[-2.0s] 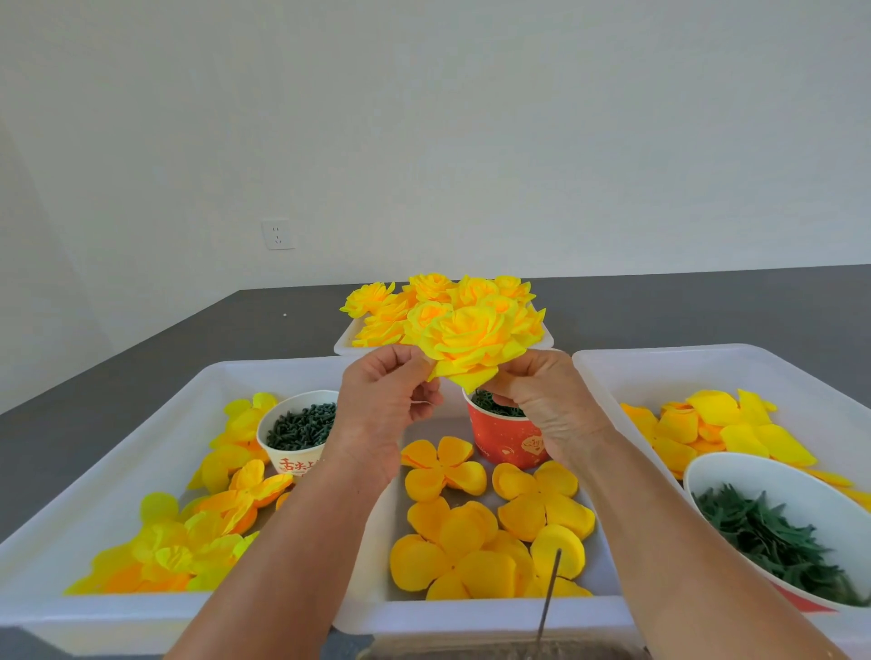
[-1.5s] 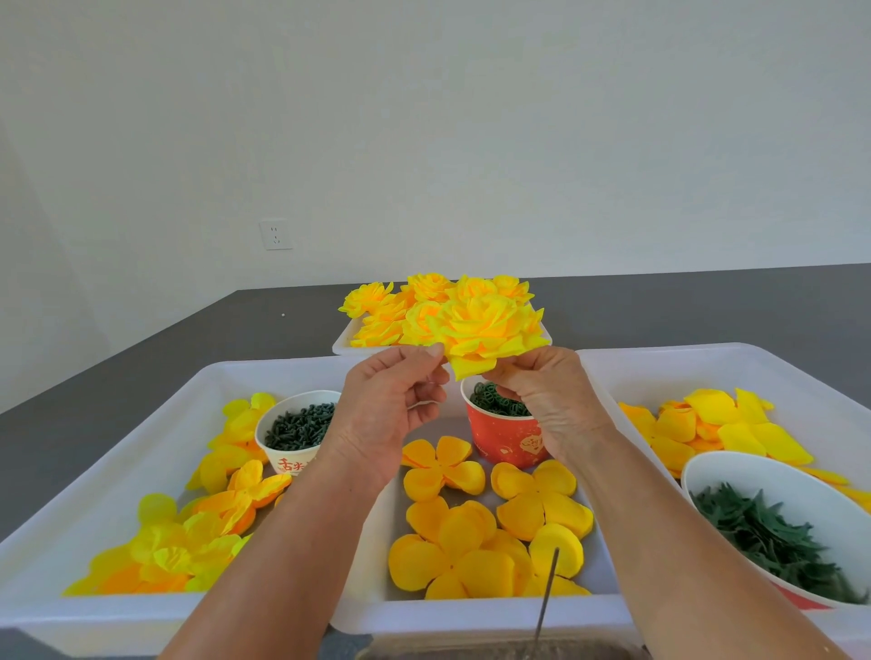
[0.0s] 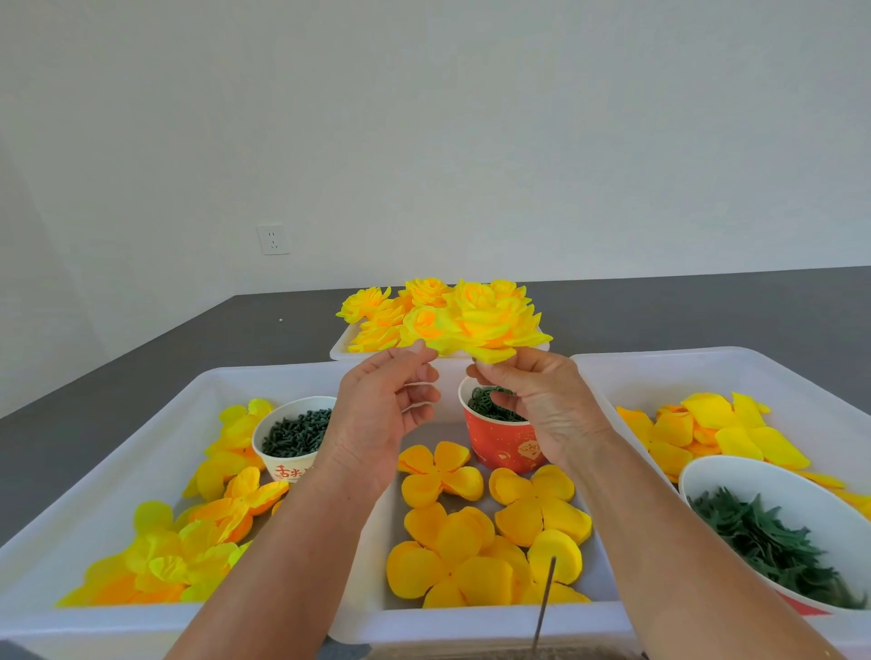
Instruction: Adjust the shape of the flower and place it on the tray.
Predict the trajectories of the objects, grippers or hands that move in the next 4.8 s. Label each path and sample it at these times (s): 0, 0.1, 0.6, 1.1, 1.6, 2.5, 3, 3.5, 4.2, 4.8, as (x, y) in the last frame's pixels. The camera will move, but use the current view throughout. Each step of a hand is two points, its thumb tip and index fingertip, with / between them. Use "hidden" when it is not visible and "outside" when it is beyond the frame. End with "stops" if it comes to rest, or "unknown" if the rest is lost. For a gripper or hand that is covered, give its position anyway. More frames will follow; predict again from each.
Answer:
yellow artificial rose: (490, 327) (492, 327) (467, 346) (480, 342) (480, 344) (471, 347) (457, 359) (464, 346) (472, 338) (466, 364)
left hand: (424, 345)/(440, 353) (433, 347)/(440, 354) (445, 357)/(433, 346) (423, 339)/(441, 359) (429, 355)/(425, 364) (428, 378)/(429, 377) (418, 356)/(429, 357) (410, 338)/(431, 362) (421, 340)/(432, 346) (459, 360)/(447, 351)
right hand: (473, 356)/(473, 355) (474, 357)/(473, 357) (459, 381)/(457, 383) (461, 374)/(466, 378) (465, 367)/(475, 359) (462, 374)/(474, 370) (454, 383)/(459, 382) (462, 369)/(472, 373) (465, 367)/(461, 371) (451, 386)/(454, 386)

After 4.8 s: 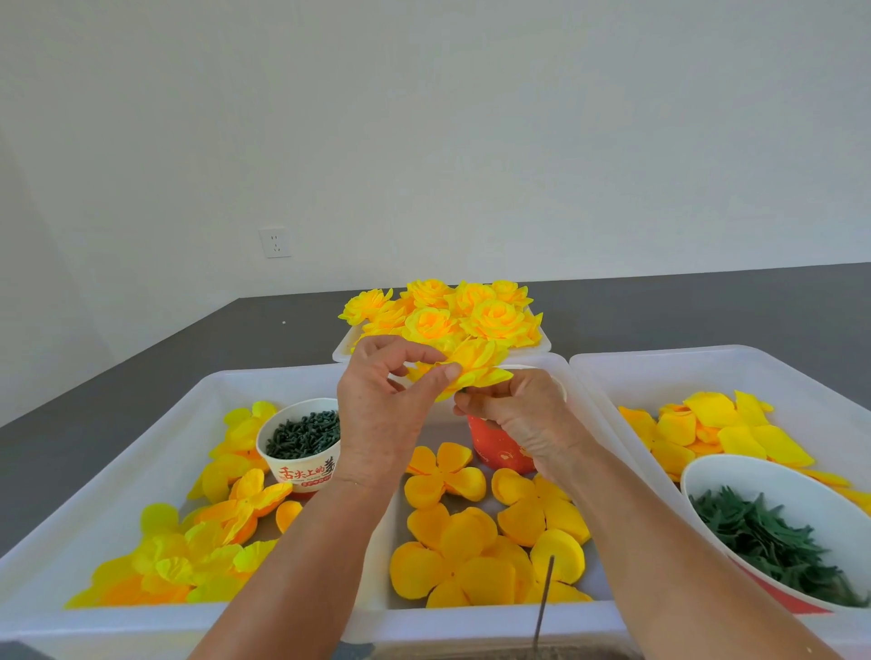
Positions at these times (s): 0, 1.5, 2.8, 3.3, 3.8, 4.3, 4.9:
yellow artificial rose: (467, 365) (506, 330) (492, 340) (496, 330) (493, 331) (497, 328) (491, 338)
left hand: (460, 361)/(448, 353) (452, 321)/(462, 333) (440, 332)/(439, 351) (479, 342)/(468, 340) (460, 336)/(456, 349) (438, 320)/(444, 346) (443, 343)/(438, 351)
right hand: (452, 387)/(455, 387) (481, 367)/(483, 366) (477, 366)/(481, 370) (480, 357)/(485, 358) (482, 356)/(476, 362) (485, 357)/(488, 361) (480, 360)/(487, 364)

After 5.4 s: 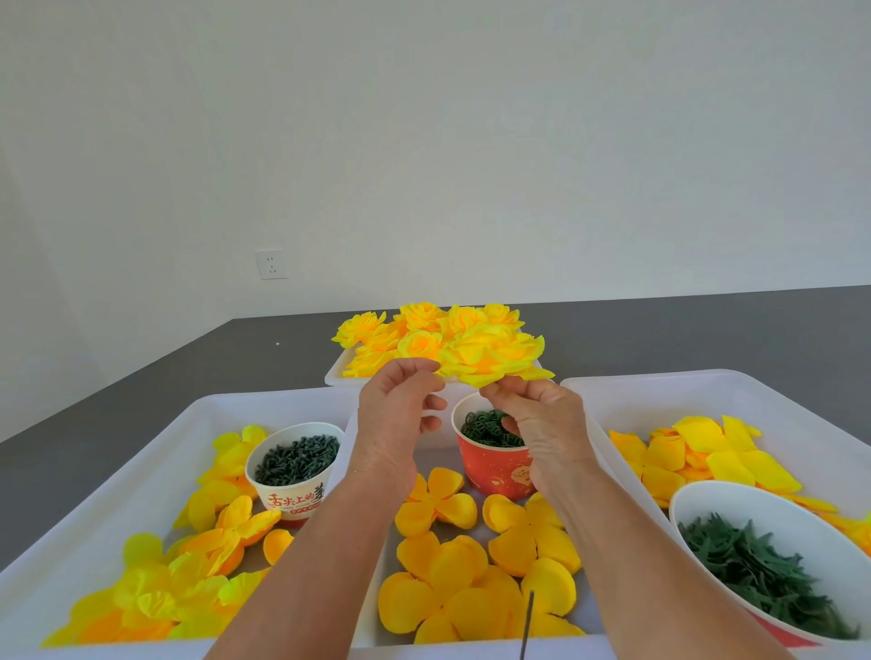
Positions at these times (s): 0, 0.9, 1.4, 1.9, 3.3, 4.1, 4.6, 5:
yellow artificial rose: (491, 355) (480, 356) (481, 357) (486, 360) (486, 356) (469, 363) (471, 307) (445, 292)
left hand: (436, 378)/(439, 370) (428, 360)/(430, 365) (430, 369)/(436, 357) (428, 359)/(441, 375) (444, 358)/(452, 387) (442, 372)/(440, 380) (433, 368)/(440, 375) (439, 375)/(448, 389)
right hand: (479, 380)/(485, 376) (466, 389)/(465, 393) (473, 388)/(475, 386) (479, 384)/(479, 380) (479, 393)/(486, 395) (488, 363)/(488, 366) (483, 311)/(479, 314) (457, 294)/(461, 300)

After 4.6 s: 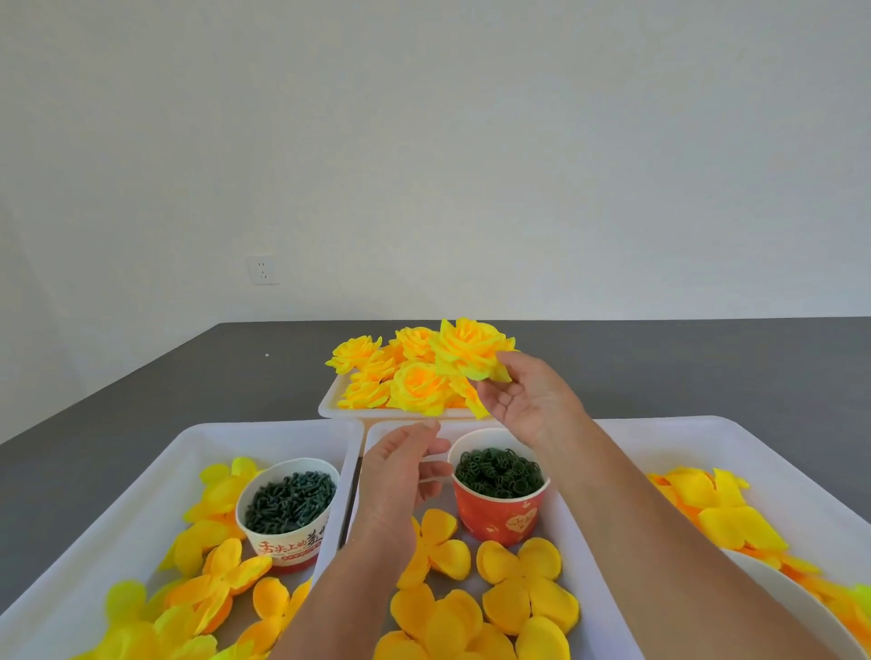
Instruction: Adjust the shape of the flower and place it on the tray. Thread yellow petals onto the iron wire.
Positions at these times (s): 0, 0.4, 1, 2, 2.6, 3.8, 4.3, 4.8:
yellow artificial rose: (472, 350) (445, 329) (428, 348) stops
yellow-green petal piece: hidden hidden hidden hidden hidden (169, 646) (179, 648) (223, 600)
left hand: (435, 421)/(440, 425) (439, 426)/(448, 439) (436, 432)/(447, 446) (421, 437)/(434, 439) (286, 467)/(301, 472) (213, 552)/(214, 536) outside/(165, 610) (218, 634)/(210, 610)
right hand: (485, 358)/(480, 357) (458, 334)/(461, 338) (450, 347)/(459, 354) (442, 388)/(455, 423) (455, 437)/(447, 480) (310, 444)/(314, 484) (327, 489)/(329, 526) (320, 496)/(326, 533)

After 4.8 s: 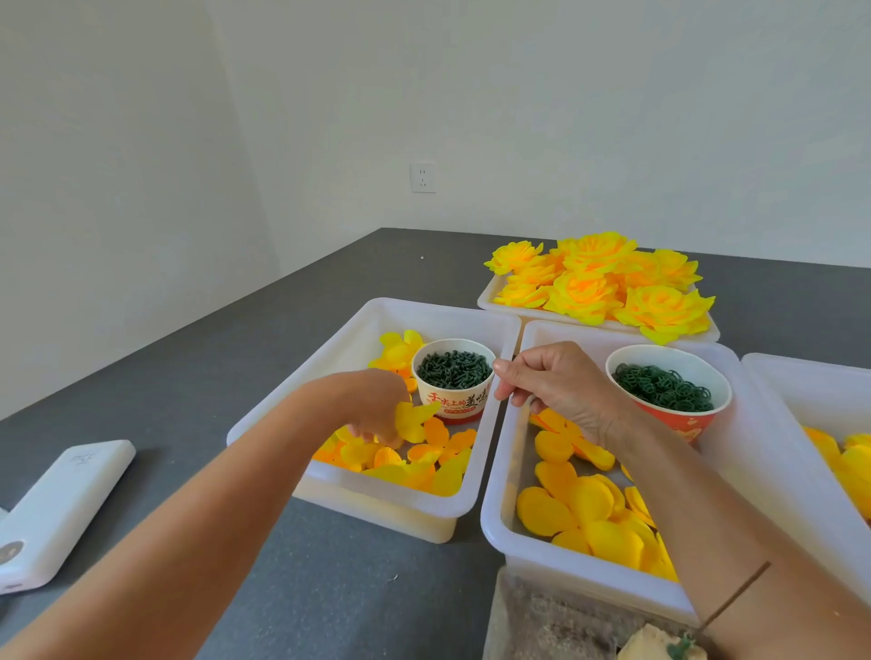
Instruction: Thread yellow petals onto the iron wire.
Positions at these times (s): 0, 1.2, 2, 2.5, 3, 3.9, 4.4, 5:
yellow-green petal piece: (406, 423) (461, 388) (466, 382) (455, 406) (447, 414) (432, 429) stops
left hand: (401, 445)/(395, 429) (460, 378)/(462, 372) (458, 383)/(464, 366) (451, 412)/(444, 404) (548, 351)/(542, 359) (586, 387)/(581, 396) (586, 388)/(581, 397) (582, 382)/(574, 388)
right hand: (493, 360)/(494, 391) (480, 378)/(483, 385) (479, 367)/(481, 369) (557, 359)/(556, 363) (612, 411)/(616, 436) (573, 519)/(585, 496) (563, 523)/(560, 473) (575, 516)/(562, 451)

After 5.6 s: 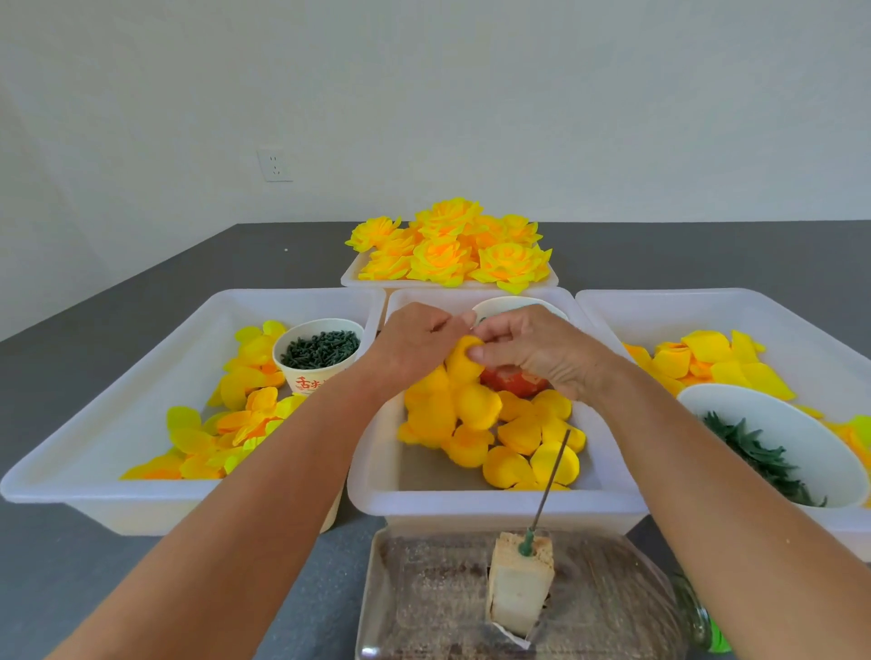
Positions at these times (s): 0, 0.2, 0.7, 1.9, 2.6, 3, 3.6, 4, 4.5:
golden yellow four-lobed petal piece: (460, 385) (474, 358) (471, 349) (443, 323) (478, 342) stops
golden yellow four-lobed petal piece: (429, 420) (447, 450) stops
left hand: (471, 314)/(436, 344) (478, 338)/(468, 353) (472, 355)/(468, 351) (430, 298)/(424, 322) (490, 340)/(480, 333) (477, 316)/(474, 339) (464, 320)/(474, 343) (461, 323)/(470, 346) (475, 319)/(475, 334)
right hand: (464, 356)/(459, 352) (481, 323)/(483, 322) (469, 336)/(476, 353) (467, 322)/(458, 331) (474, 293)/(494, 323) (473, 308)/(474, 326) (475, 314)/(483, 330) (477, 319)/(481, 335) (477, 316)/(467, 327)

